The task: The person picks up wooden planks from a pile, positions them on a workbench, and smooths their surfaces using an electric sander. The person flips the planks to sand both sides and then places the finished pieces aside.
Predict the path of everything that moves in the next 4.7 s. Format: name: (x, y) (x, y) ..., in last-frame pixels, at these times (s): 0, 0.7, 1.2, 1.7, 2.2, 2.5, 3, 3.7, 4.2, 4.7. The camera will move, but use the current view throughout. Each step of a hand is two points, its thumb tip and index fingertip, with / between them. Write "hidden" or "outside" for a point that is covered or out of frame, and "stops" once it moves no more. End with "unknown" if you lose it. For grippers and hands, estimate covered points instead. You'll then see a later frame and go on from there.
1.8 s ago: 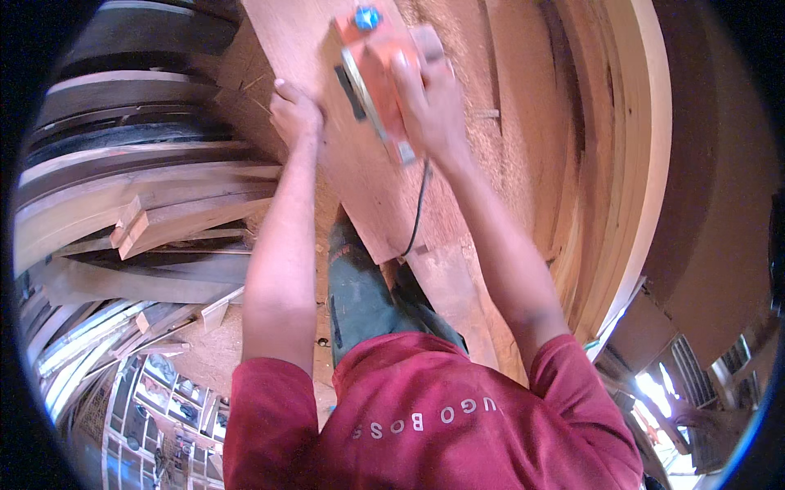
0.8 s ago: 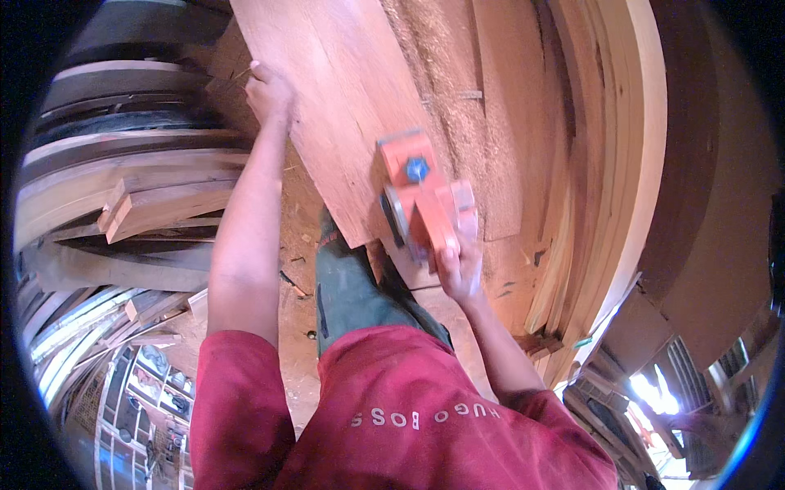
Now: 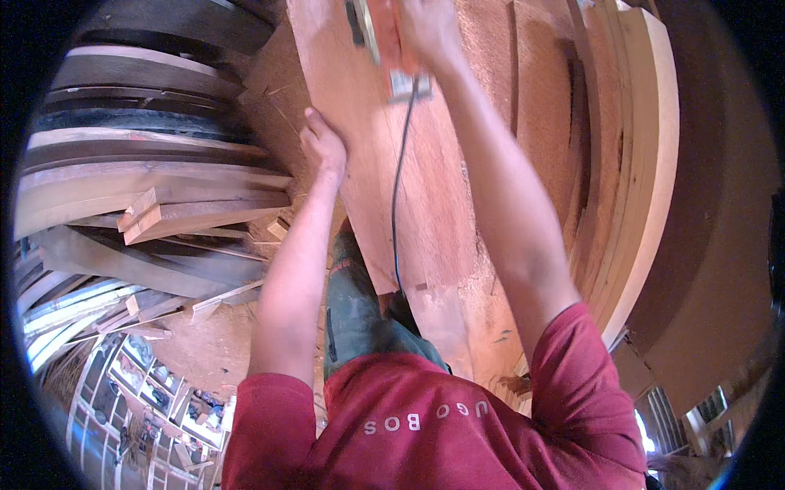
orange electric planer: (390, 34) (436, 211) outside (403, 76) (452, 300) (449, 196) (395, 8) (440, 298) (424, 200) outside
wide reddish wooden plank with notched ends: (385, 125) (387, 112) (389, 120) (391, 144) (385, 147) (382, 140) (392, 124) (391, 144) (376, 127) (391, 119)
left hand: (309, 108)/(321, 115) (317, 102)/(327, 119) (317, 107)/(331, 118) (313, 106)/(323, 123) (309, 102)/(317, 113) (313, 104)/(327, 122) (313, 109)/(332, 129) (308, 100)/(318, 109) (310, 106)/(324, 120) (317, 106)/(332, 120)
right hand: outside/(380, 1) (445, 247)/(440, 243) outside (415, 21)/(406, 48) (459, 341)/(453, 335) (460, 224)/(447, 225) outside (445, 337)/(443, 323) (433, 230)/(426, 221) outside

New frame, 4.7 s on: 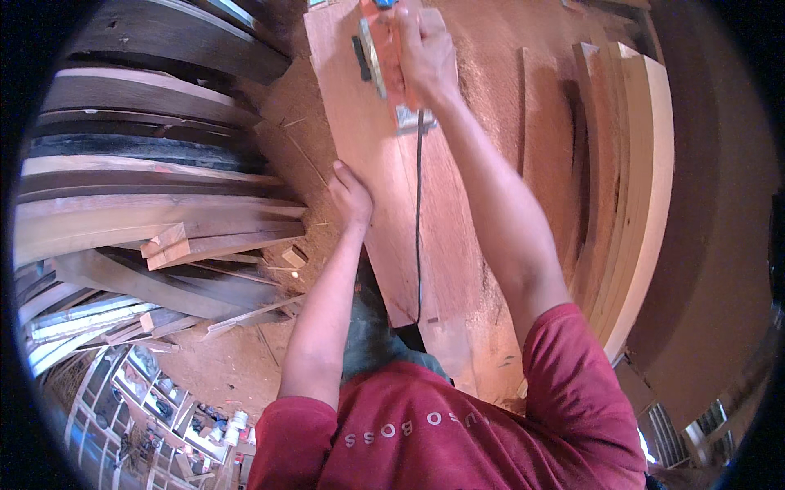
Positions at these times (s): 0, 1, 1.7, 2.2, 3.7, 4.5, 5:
orange electric planer: (392, 56) (463, 321) (430, 102) (408, 24) (389, 432) (333, 405) (334, 409)
wide reddish wooden plank with notched ends: (407, 171) (395, 183) (400, 185) (399, 179) (424, 256) (434, 296) (425, 298)
left hand: (341, 159)/(353, 169) (329, 155)/(341, 164) (331, 162)/(343, 175) (334, 161)/(346, 172) (436, 221)/(399, 199) (443, 277)/(413, 245) (407, 281)/(399, 274)
right hand: (406, 11)/(405, 27) (470, 354)/(464, 346) (443, 80)/(435, 98) outside (389, 435)/(382, 435) (341, 412)/(335, 410) (339, 416)/(330, 410)

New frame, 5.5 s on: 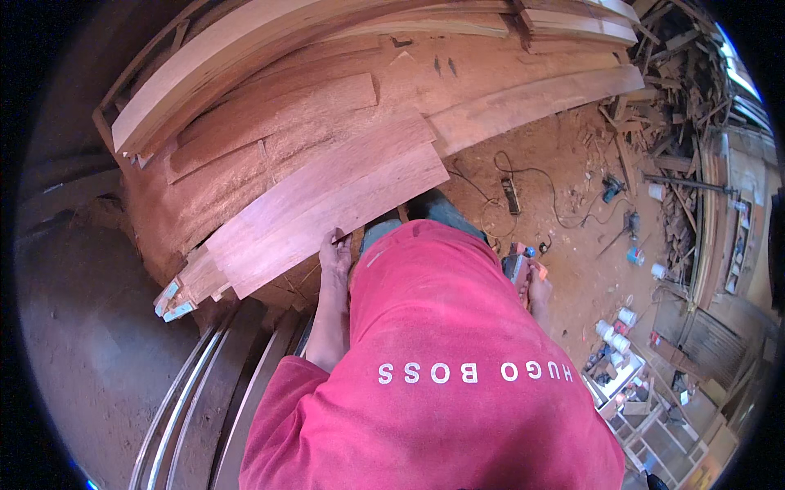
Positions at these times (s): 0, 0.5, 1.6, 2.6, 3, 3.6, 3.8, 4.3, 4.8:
orange electric planer: (520, 268) (522, 241) (448, 184) (425, 132) (443, 171) (426, 140) (440, 175) (429, 176) (412, 156)
wide reddish wooden plank with notched ends: (329, 198) (336, 200) (349, 192) (358, 189) (355, 189) (355, 189) (353, 186) stops
left hand: (331, 228)/(334, 227) (412, 206)/(406, 186) (328, 173)/(305, 163) stops
right hand: (533, 266)/(529, 273) (535, 237)/(528, 249) (455, 213)/(457, 211) (426, 150)/(430, 148) (450, 199)/(452, 191) (430, 163)/(433, 160) (444, 201)/(446, 195) (435, 208)/(436, 198) (416, 184)/(418, 177)

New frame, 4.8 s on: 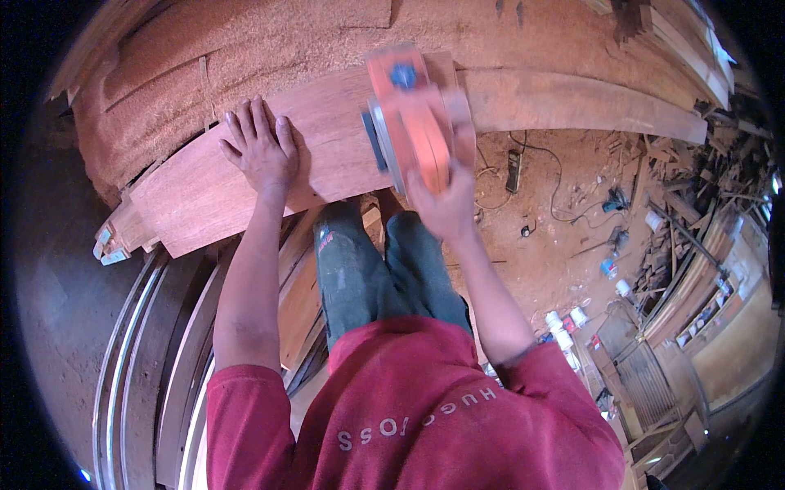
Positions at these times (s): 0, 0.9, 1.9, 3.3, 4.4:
orange electric planer: (417, 127) (379, 122) (345, 159) (313, 210) (236, 149)
wide reddish wooden plank with notched ends: (307, 147) (304, 147) (291, 156) (282, 161) (266, 165)
left hand: (283, 119)/(256, 98) (274, 121)/(256, 96) (197, 167)/(179, 156) (193, 168)/(180, 152) (191, 172)/(178, 157)
right hand: (410, 177)/(415, 162) (374, 165)/(382, 148) (341, 215)/(350, 192) (312, 268)/(320, 241) (239, 199)/(253, 176)

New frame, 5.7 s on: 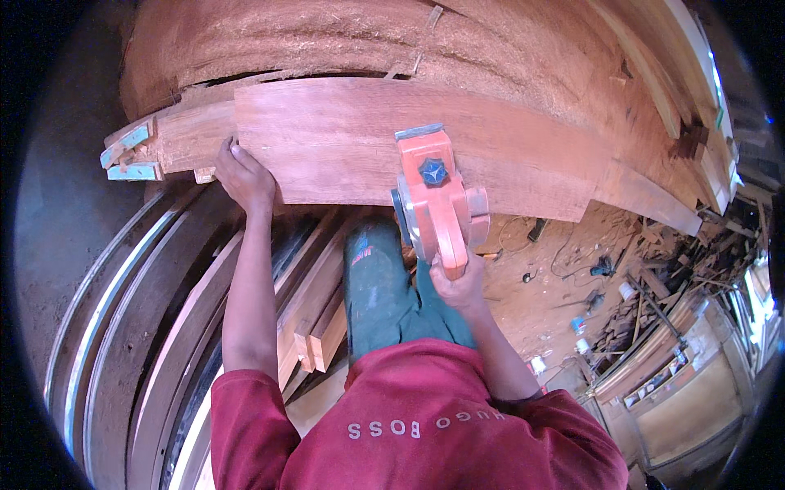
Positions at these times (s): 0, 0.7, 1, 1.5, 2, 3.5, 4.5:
orange electric planer: (439, 206) (387, 129) (398, 191) (362, 159) (326, 121) (412, 149) (410, 227)
wide reddish wooden plank with notched ends: (417, 145) (425, 142) (405, 134) (396, 131) (419, 146) (508, 174) (492, 165)
left hand: (239, 146)/(230, 137) (242, 139)/(237, 131) (241, 142)/(236, 134) (241, 141)/(238, 134) (228, 155)/(233, 146) (356, 216)/(365, 201) (318, 209)/(365, 193)
right hand: (435, 260)/(439, 239) (377, 191)/(391, 162) (392, 249)/(400, 218) (354, 220)/(366, 194) (328, 182)/(347, 166) (413, 201)/(420, 186) (410, 287)/(418, 264)

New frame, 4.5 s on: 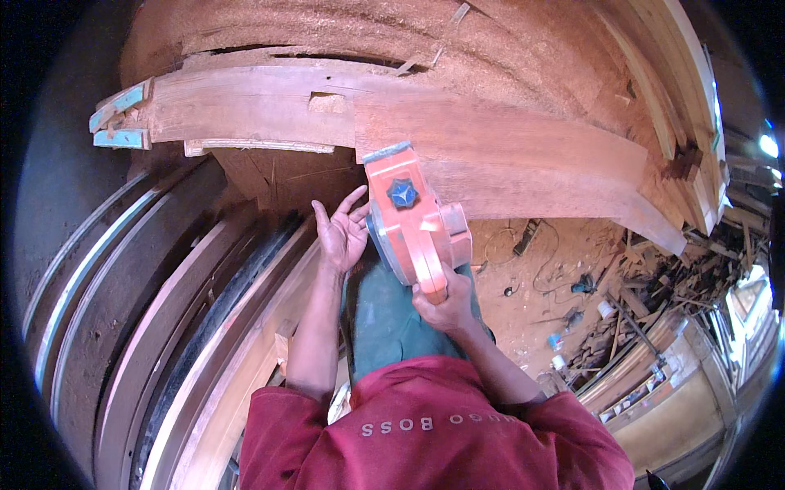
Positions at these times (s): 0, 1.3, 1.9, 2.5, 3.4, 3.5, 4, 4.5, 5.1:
orange electric planer: (415, 225) (393, 151) (396, 102) (415, 109) (560, 163) (590, 201) (635, 278) (587, 303) (559, 292)
wide reddish wooden plank with notched ends: (515, 162) (517, 159) (514, 158) (523, 153) (530, 168) (535, 171) (594, 191) (620, 219) (599, 209)
left hand: (312, 201)/(364, 188) (314, 189)/(364, 181) (314, 187)/(361, 181) (313, 187)/(360, 182) (319, 210)/(355, 200) (335, 219)/(365, 210) (528, 198)/(517, 194) (547, 203)/(535, 199) (590, 158)/(580, 177)
right hand: (410, 290)/(420, 266) (374, 217)/(392, 191) (377, 161)/(393, 146) (393, 166)/(413, 146) (598, 192)/(579, 172) (623, 233)/(610, 210) (641, 289)/(639, 284) (590, 299)/(590, 298) (561, 290)/(562, 285)

